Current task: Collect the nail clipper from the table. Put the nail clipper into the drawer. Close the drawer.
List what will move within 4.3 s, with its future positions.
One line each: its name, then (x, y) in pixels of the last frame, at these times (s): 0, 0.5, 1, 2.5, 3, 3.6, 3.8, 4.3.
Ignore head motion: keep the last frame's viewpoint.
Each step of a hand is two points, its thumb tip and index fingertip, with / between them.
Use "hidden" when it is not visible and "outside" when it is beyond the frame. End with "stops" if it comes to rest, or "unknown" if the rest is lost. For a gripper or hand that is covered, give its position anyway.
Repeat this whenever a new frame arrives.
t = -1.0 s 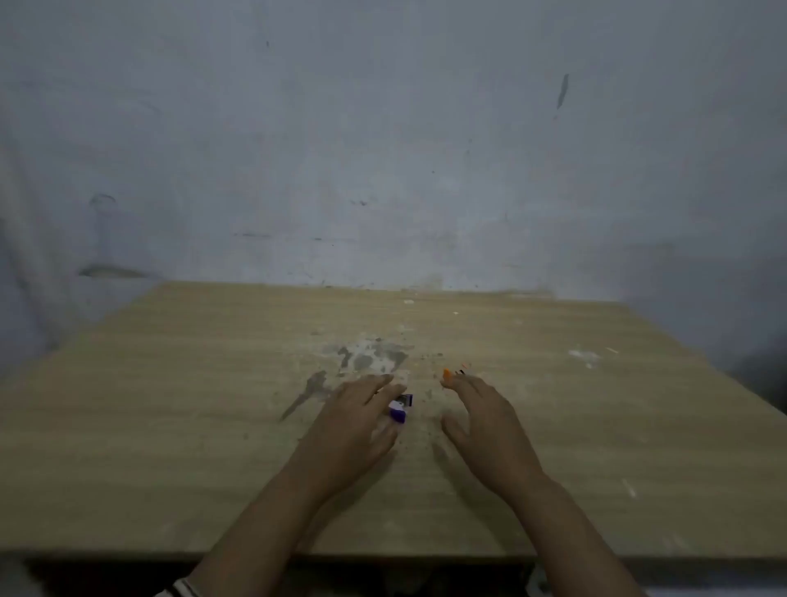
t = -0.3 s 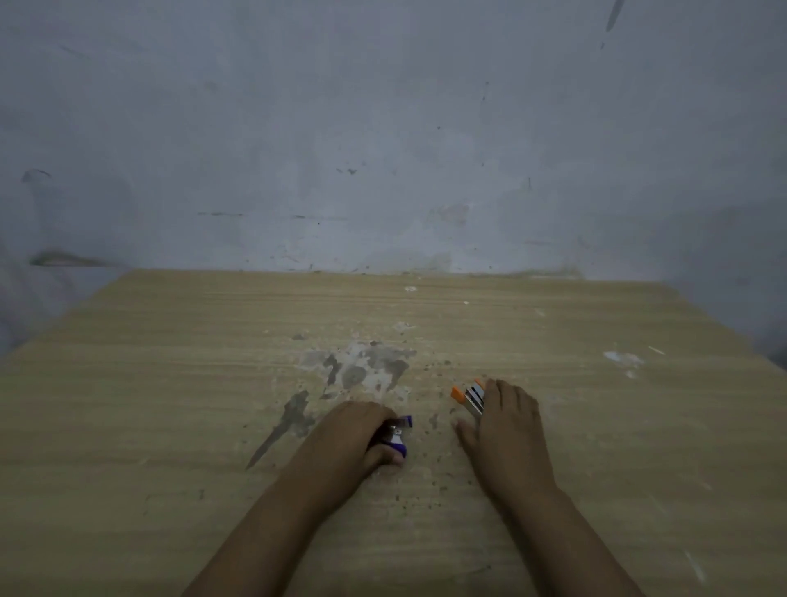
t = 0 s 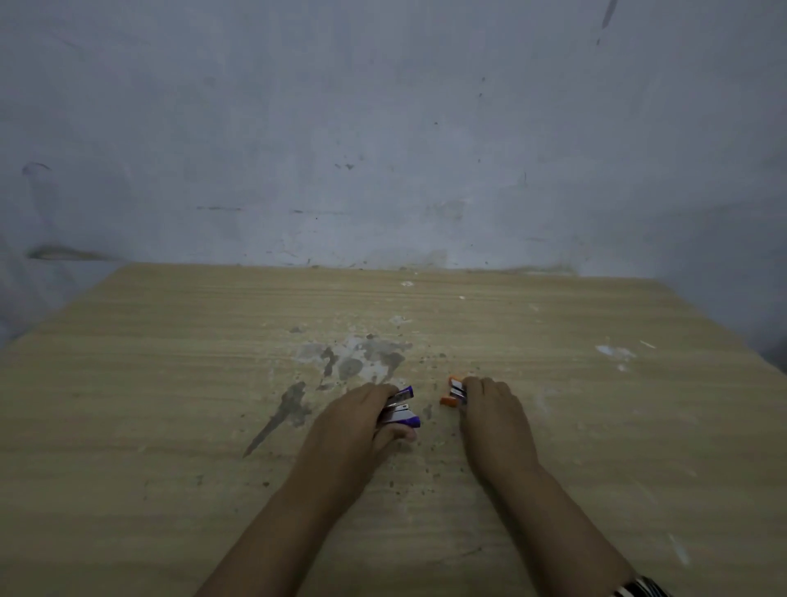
purple and silver stapler: (395, 410) (522, 514) outside outside outside outside outside hidden
orange and silver stapler: (459, 393) (593, 498) outside outside outside outside outside hidden
left hand: (416, 421)/(407, 386) (533, 546)/(532, 477) outside outside outside outside outside outside
right hand: (470, 403)/(463, 383) (594, 529)/(586, 484) outside outside outside outside outside outside

